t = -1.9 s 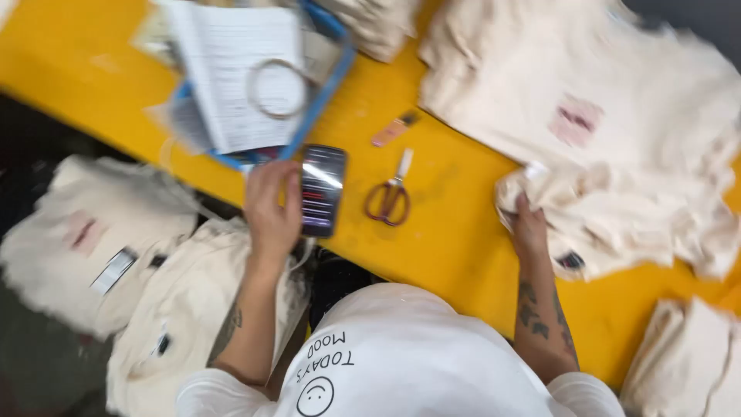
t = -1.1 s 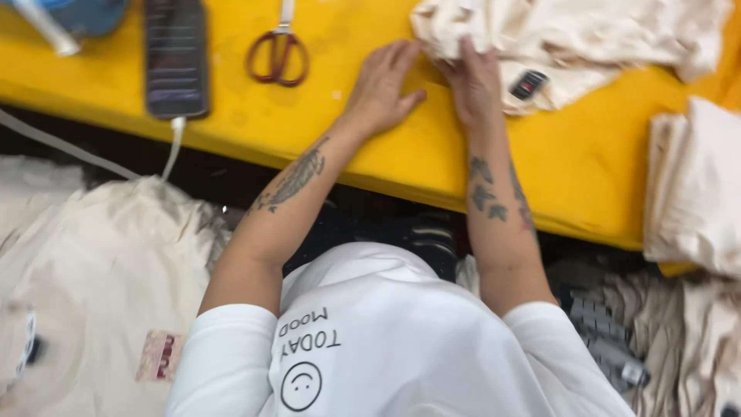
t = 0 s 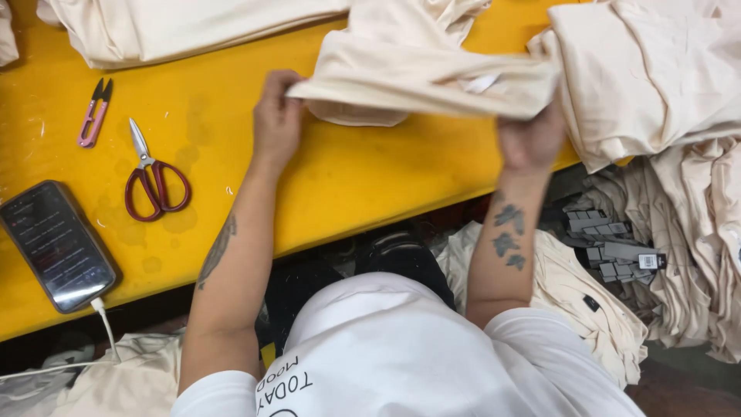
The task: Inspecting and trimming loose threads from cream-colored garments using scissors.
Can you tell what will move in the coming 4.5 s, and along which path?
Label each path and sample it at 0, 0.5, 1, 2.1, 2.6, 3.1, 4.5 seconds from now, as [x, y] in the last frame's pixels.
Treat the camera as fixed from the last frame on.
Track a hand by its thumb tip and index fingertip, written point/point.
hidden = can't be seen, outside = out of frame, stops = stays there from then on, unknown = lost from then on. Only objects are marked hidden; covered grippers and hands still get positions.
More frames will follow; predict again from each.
cream T-shirt with chest logo: [411, 67] [365, 67] [434, 30] [372, 46] [347, 62] [389, 42] [392, 30]
left hand: [298, 97]/[302, 87] [376, 137]/[358, 108] [175, 29]/[163, 12] [111, 72]/[138, 58] [127, 71]/[151, 52] [110, 79]/[143, 56] [108, 52]/[134, 45]

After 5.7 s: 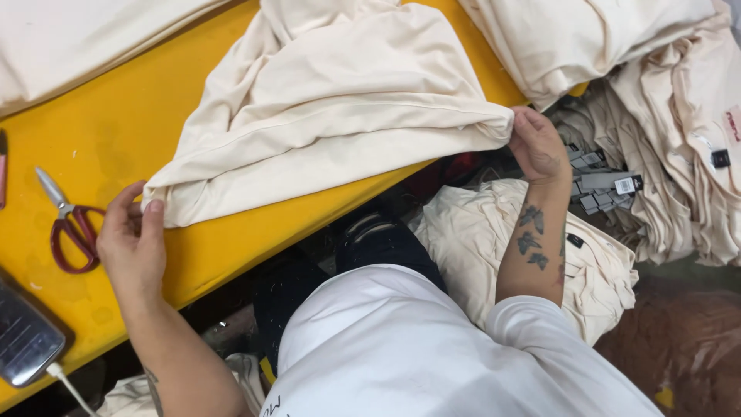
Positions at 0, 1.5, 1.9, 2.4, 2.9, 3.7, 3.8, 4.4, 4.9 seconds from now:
cream T-shirt with chest logo: [336, 104] [294, 253] [295, 139] [291, 116] [301, 112] [320, 107] [321, 110] [302, 131] [302, 126]
left hand: [154, 202]/[141, 185] outside [141, 216]/[124, 198] [167, 144]/[157, 131] [136, 178]/[121, 167] [176, 189]/[162, 178] [175, 188]/[171, 182] [116, 220]/[98, 207] [249, 211]/[253, 194]
right hand: [516, 114]/[503, 113] [651, 117]/[625, 70] [430, 81]/[466, 33] [257, 93]/[256, 75] [199, 131]/[186, 137] [274, 92]/[279, 123] [275, 94]/[279, 123] [411, 45]/[425, 47] [418, 46]/[421, 52]

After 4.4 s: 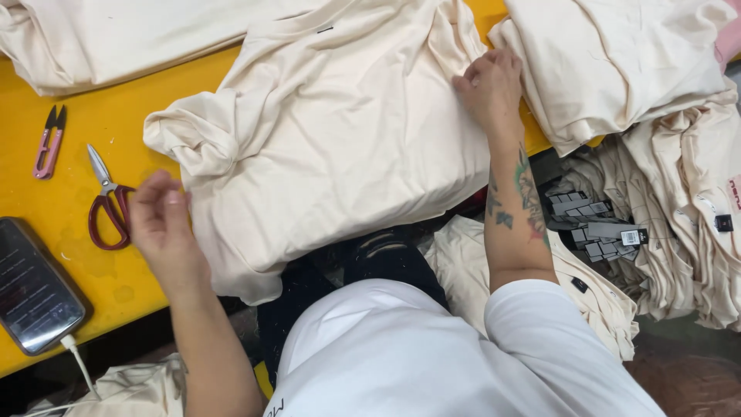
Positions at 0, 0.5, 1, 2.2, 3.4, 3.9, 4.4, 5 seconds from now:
cream T-shirt with chest logo: [342, 139] [345, 134] [315, 140] [290, 139] [288, 135] [287, 133] [285, 139] [286, 146]
red-handled scissors: [112, 199] [112, 199] [112, 199] [112, 199] [253, 217] [262, 201] [158, 201] [133, 210]
left hand: [171, 193]/[159, 178] [298, 201]/[303, 187] [381, 161]/[386, 149] [211, 221]/[199, 207] [253, 243]/[240, 212] [245, 211]/[245, 191] [170, 224]/[138, 215] [343, 229]/[319, 181]
right hand: [456, 75]/[468, 78] [464, 76]/[465, 82] [447, 131]/[434, 128] [331, 147]/[321, 138] [315, 174]/[321, 155] [318, 166]/[322, 151] [322, 165]/[319, 146] [314, 230]/[317, 212]

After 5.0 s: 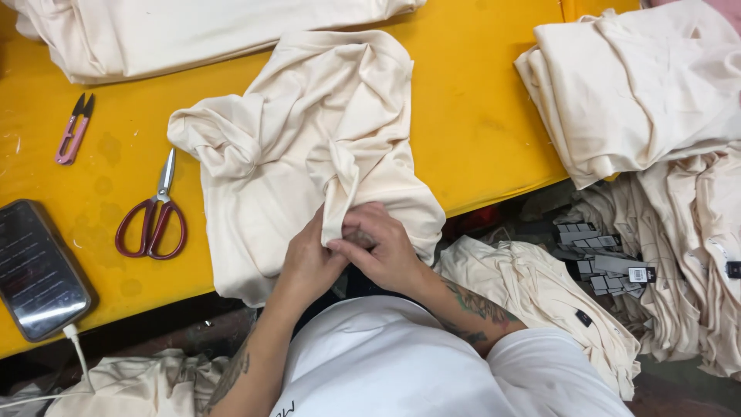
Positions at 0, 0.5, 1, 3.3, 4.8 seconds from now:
cream T-shirt with chest logo: [307, 156] [294, 175] [431, 242] outside hidden
cream T-shirt with chest logo: [544, 295] [544, 295] hidden hidden [539, 323]
left hand: [355, 243]/[335, 194] [369, 270]/[387, 228] [191, 257]/[228, 212] outside [375, 230]/[383, 216]
right hand: [327, 244]/[332, 226] [385, 184]/[383, 162] [418, 123]/[428, 93] outside [549, 269]/[546, 274]

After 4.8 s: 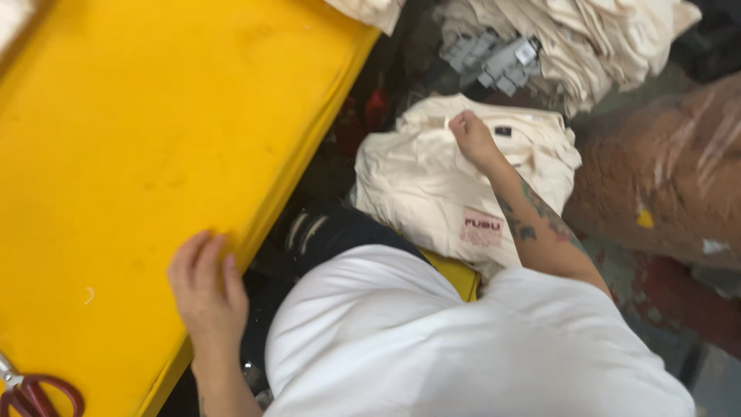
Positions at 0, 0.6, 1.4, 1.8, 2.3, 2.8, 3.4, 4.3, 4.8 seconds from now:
cream T-shirt with chest logo: [469, 180] [322, 308] [149, 190] [170, 173] [160, 226] outside [28, 219] [29, 231] [39, 195]
red-handled scissors: [25, 388] [25, 388] outside outside stops
left hand: [229, 254]/[221, 237] [276, 381]/[269, 335] [27, 388]/outside outside outside outside outside outside outside
right hand: [450, 122]/[451, 128] [348, 281]/[306, 243] [209, 87]/[215, 50] [308, 175]/[329, 155] [366, 111]/[389, 133] unknown

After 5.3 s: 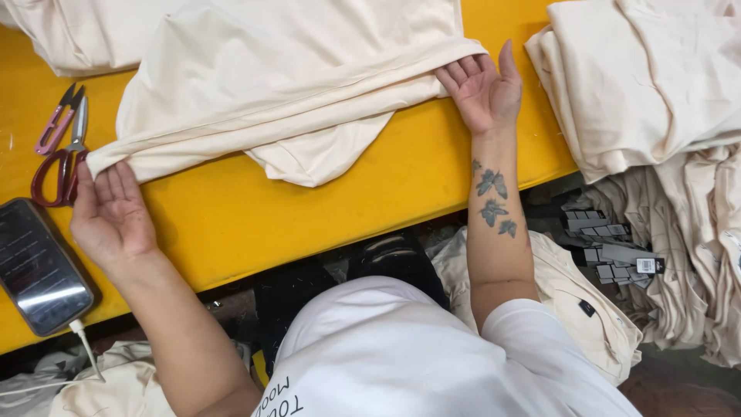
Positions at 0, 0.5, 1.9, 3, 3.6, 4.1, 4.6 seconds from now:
cream T-shirt with chest logo: [295, 81] [280, 82] [321, 107] [303, 104] [302, 102] [307, 100] [310, 101]
red-handled scissors: [70, 156] [70, 156] [194, 194] [321, 144] [330, 139] [334, 137] [342, 135]
left hand: [83, 180]/[79, 165] [86, 251]/[89, 225] [217, 213]/[186, 206] [296, 172]/[303, 129] [305, 165]/[313, 124] [302, 156]/[315, 130] [310, 153]/[322, 133]
right hand: [509, 45]/[467, 36] [527, 46]/[486, 36] [405, 106]/[405, 89] [377, 124]/[382, 113] [379, 126]/[387, 112] [390, 120]/[394, 107] [394, 120]/[397, 106]

